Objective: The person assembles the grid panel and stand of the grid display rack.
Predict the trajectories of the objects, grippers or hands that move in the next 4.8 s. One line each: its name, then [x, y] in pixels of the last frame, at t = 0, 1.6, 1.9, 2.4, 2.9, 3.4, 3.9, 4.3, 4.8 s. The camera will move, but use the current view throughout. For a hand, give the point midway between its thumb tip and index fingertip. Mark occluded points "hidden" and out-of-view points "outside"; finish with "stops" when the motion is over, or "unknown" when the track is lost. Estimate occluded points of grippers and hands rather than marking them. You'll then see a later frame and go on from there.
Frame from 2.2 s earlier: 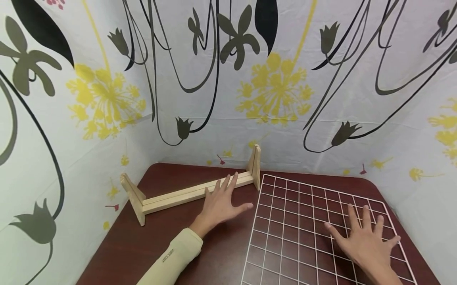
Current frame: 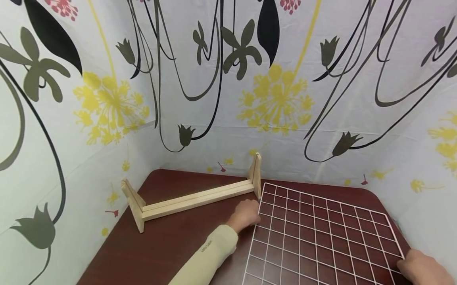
white wire grid panel: [329, 247] [331, 221] [324, 210] [305, 191] [288, 174] [279, 165] [272, 164] stops
left hand: [259, 218] [259, 186] [249, 175] [229, 159] [213, 147] [205, 145] [200, 146] stops

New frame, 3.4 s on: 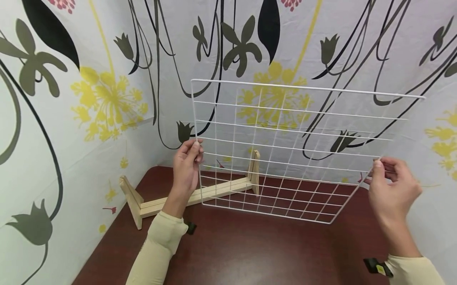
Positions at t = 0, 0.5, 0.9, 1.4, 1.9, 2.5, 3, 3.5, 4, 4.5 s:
white wire grid panel: [279, 162] [272, 161] [270, 163] [272, 164] [277, 170] [277, 158] [275, 154] [275, 155] [280, 154] [282, 153]
left hand: [205, 142] [200, 143] [199, 146] [198, 146] [199, 147] [201, 145] [199, 144] [200, 146] [198, 147] [144, 163]
right hand: [383, 160] [372, 159] [370, 161] [366, 163] [374, 165] [298, 145] [269, 133] [271, 129] [275, 130] [282, 129]

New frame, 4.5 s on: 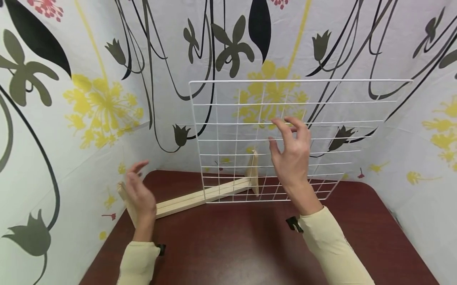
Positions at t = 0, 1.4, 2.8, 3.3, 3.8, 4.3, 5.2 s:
white wire grid panel: [277, 152] [282, 159] [281, 144] [276, 120] [271, 93] [266, 79] [265, 79]
wooden rack stand: [197, 198] [220, 192] [255, 188] [255, 187] stops
left hand: [140, 168] [160, 170] [198, 159] stops
right hand: [277, 128] [285, 135] [289, 122] [281, 88] [279, 57] [276, 39] [278, 46]

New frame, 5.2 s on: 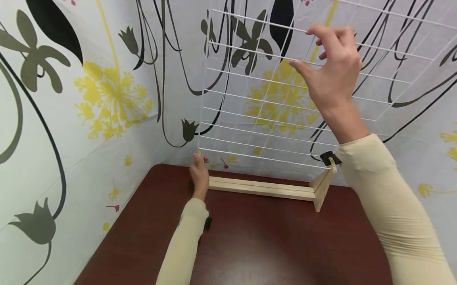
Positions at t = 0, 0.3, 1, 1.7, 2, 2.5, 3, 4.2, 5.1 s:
white wire grid panel: [286, 79] [284, 83] [279, 102] [278, 109] [278, 110] [279, 110] [278, 108] [283, 111] [281, 117]
left hand: [206, 157] [206, 157] [206, 157] [206, 156] [206, 157] [206, 156] [201, 143] [210, 90] [209, 97]
right hand: [303, 44] [295, 48] [278, 67] [275, 74] [275, 75] [278, 75] [283, 84] [342, 92] [383, 94]

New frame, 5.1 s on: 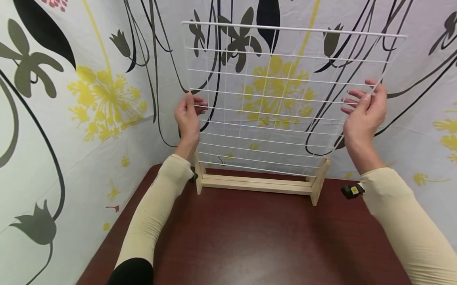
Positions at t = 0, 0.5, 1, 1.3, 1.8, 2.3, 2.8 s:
white wire grid panel: [271, 113] [269, 119] [270, 121] [270, 123] [269, 129] [267, 133] [266, 133]
left hand: [200, 96] [199, 104] [201, 106] [203, 108] [204, 114] [204, 118] [203, 119]
right hand: [371, 86] [361, 94] [359, 99] [357, 102] [351, 110] [345, 114] [343, 112]

